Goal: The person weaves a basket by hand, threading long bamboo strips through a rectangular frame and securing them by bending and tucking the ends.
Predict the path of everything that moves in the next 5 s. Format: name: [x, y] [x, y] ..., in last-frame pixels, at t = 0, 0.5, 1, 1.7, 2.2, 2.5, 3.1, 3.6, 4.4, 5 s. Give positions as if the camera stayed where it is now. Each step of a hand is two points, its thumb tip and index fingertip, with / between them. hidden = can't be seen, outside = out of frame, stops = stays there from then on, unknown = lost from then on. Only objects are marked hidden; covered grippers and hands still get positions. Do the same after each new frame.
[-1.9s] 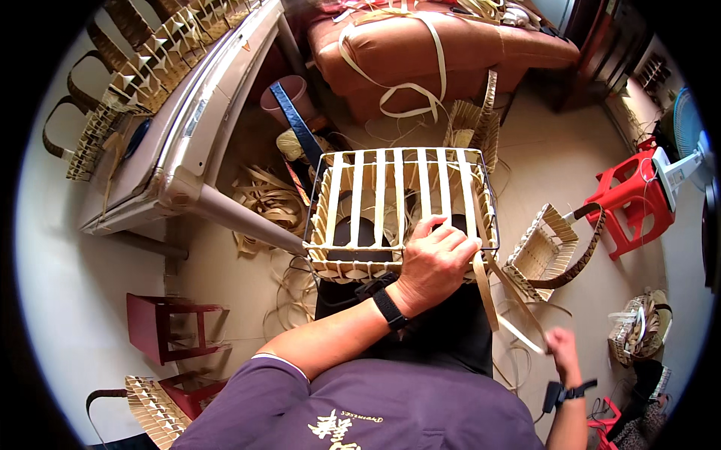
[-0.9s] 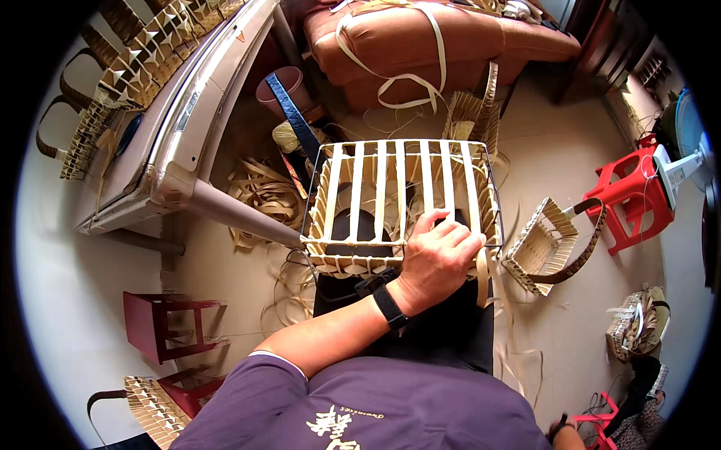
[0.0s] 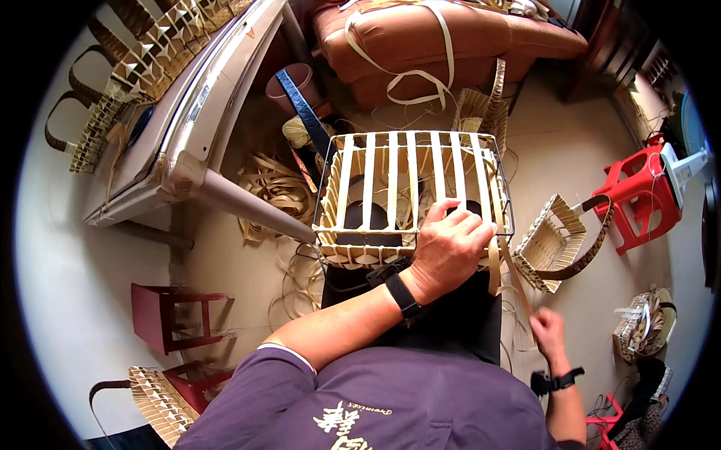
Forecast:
long bamboo weaving strip: [497, 276] [493, 272] [498, 265] [498, 217] [476, 176] [491, 180] [496, 195] [506, 262] [506, 281] [515, 292]
left hand: [499, 246]/[501, 243] [490, 242]/[492, 241] [501, 243]/[503, 241] [493, 239]/[493, 233] [491, 243]/[492, 235] [493, 242]/[487, 239] [492, 238]/[487, 234] [497, 253]/[502, 241] [496, 243]/[495, 239] [496, 239]/[496, 238]
right hand: [542, 339]/[547, 343] [521, 307]/[519, 304] [570, 397]/[572, 396] [518, 208]/[514, 235] [481, 157]/[497, 167] [537, 230]/[534, 250] [487, 237]/[478, 240] [518, 294]/[521, 292] [493, 306]/[481, 306] [521, 355]/[526, 350]

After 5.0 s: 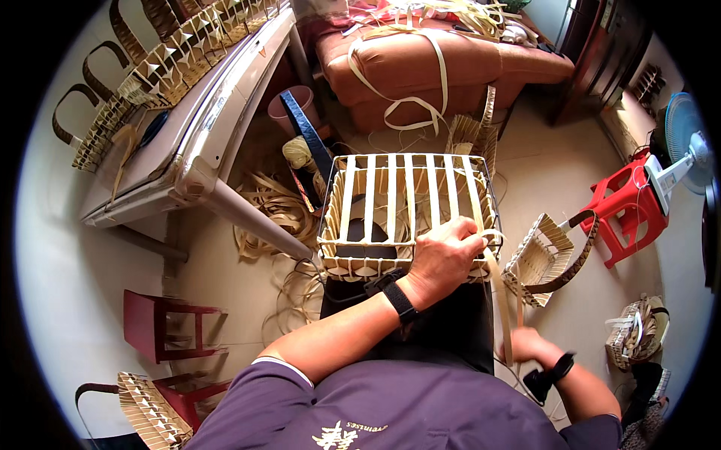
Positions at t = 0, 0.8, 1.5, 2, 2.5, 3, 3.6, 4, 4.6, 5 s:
long bamboo weaving strip: [502, 304] [526, 281] [498, 283] [510, 303] [502, 286] [496, 286] [497, 289] [491, 283] [505, 292] [497, 273]
right hand: [509, 365]/[514, 360] [476, 312]/[485, 320] [466, 302]/[462, 300] [531, 376]/[531, 370] [479, 307]/[478, 305] [537, 299]/[537, 296] [535, 364]/[538, 365] [517, 322]/[517, 318] [548, 421]/[551, 418] [496, 302]/[496, 293]

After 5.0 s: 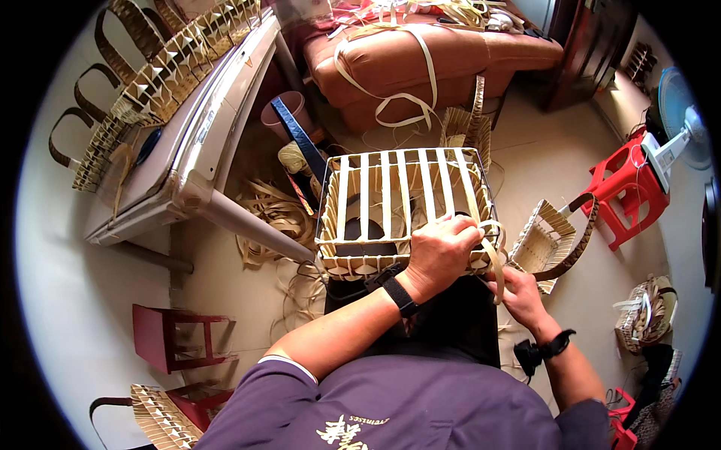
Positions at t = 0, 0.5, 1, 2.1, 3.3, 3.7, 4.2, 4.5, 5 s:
rectangular woven basket frame: [407, 211] [395, 213] [405, 211] [407, 211] [409, 215] [391, 214] [397, 214] [409, 210] [406, 210]
long bamboo weaving strip: [497, 264] [519, 285] [487, 270] [495, 236] [494, 260] [482, 267] [489, 275] [510, 238] [507, 179]
right hand: [499, 294]/[499, 285] [567, 406]/[570, 402] [485, 295]/[484, 290] [507, 253]/[504, 250] [544, 343]/[545, 342] [504, 299]/[505, 305] [524, 309]/[517, 302] [543, 247]/[531, 261] [540, 150]/[534, 155]

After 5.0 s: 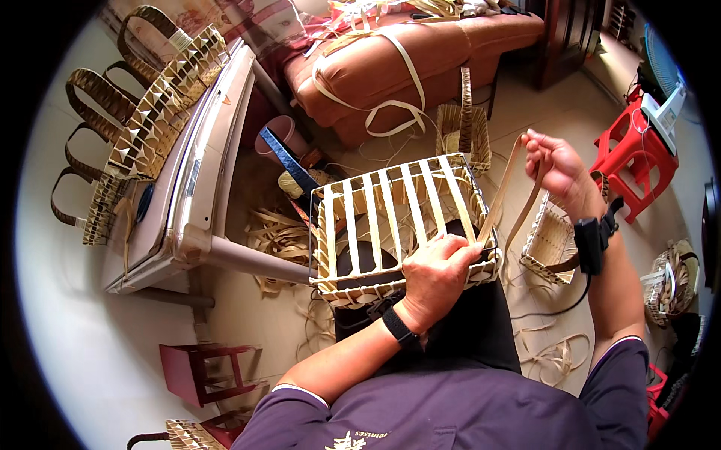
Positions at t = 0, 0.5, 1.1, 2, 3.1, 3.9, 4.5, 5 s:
long bamboo weaving strip: [507, 178] [488, 222] [484, 215] [494, 218] [543, 279] [528, 265] [539, 271] [513, 269]
left hand: [482, 261]/[485, 260] [484, 259]/[485, 258] [486, 256]/[482, 253] [499, 254]/[496, 254] [505, 258]/[505, 258] [511, 266]/[509, 264] [505, 261]/[502, 261] [490, 257]/[488, 256]
right hand: [539, 138]/[533, 146] [523, 219]/[508, 216] [527, 240]/[515, 233] [498, 285]/[502, 280] [599, 331]/[594, 324] [580, 347]/[581, 348] [572, 367]/[578, 368] [586, 269]/[585, 274]

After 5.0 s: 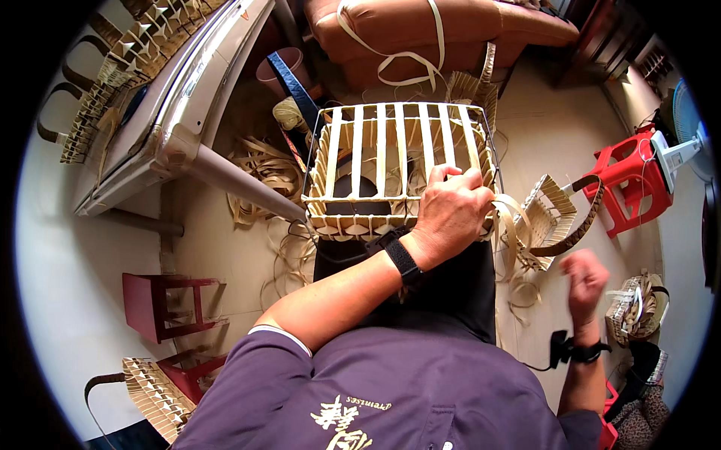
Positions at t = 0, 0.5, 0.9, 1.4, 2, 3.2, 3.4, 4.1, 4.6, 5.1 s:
rectangular woven basket frame: [402, 170] [403, 172] [427, 171] [398, 168] [411, 167] [410, 167] [423, 167] [411, 167] [405, 169] [420, 164]
long bamboo weaving strip: [510, 236] [506, 236] [520, 253] [492, 239] [506, 235] [509, 247] [525, 247] [508, 241] [512, 230] [520, 152]
right hand: [576, 259]/[574, 264] [527, 279]/[526, 279] [553, 388]/[555, 388] [525, 292]/[525, 295] [505, 257]/[497, 255] [504, 288]/[502, 292] [533, 332]/[536, 333] [510, 265]/[504, 269] [530, 274]/[518, 275] [544, 120]/[540, 129]

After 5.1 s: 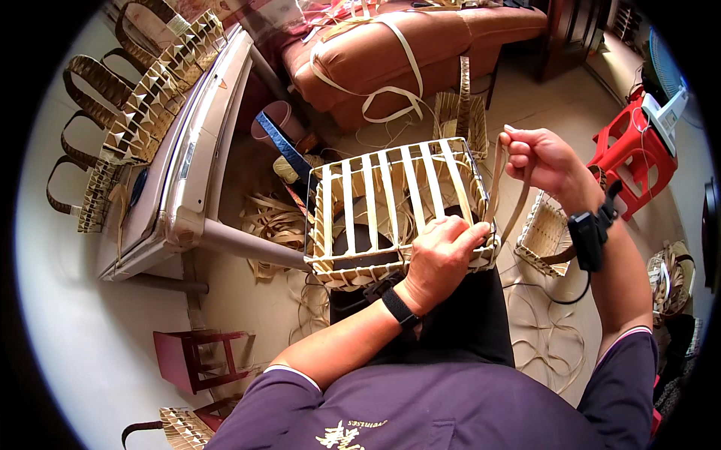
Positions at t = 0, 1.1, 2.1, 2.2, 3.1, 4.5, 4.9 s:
long bamboo weaving strip: [498, 174] [495, 191] [484, 217] [495, 225] [520, 291] [535, 270] [533, 259]
right hand: [517, 133]/[515, 144] [493, 264]/[497, 249] [505, 246]/[509, 247] [505, 254]/[511, 258] [562, 374]/[552, 363] [556, 340]/[557, 340] [514, 308]/[520, 296]

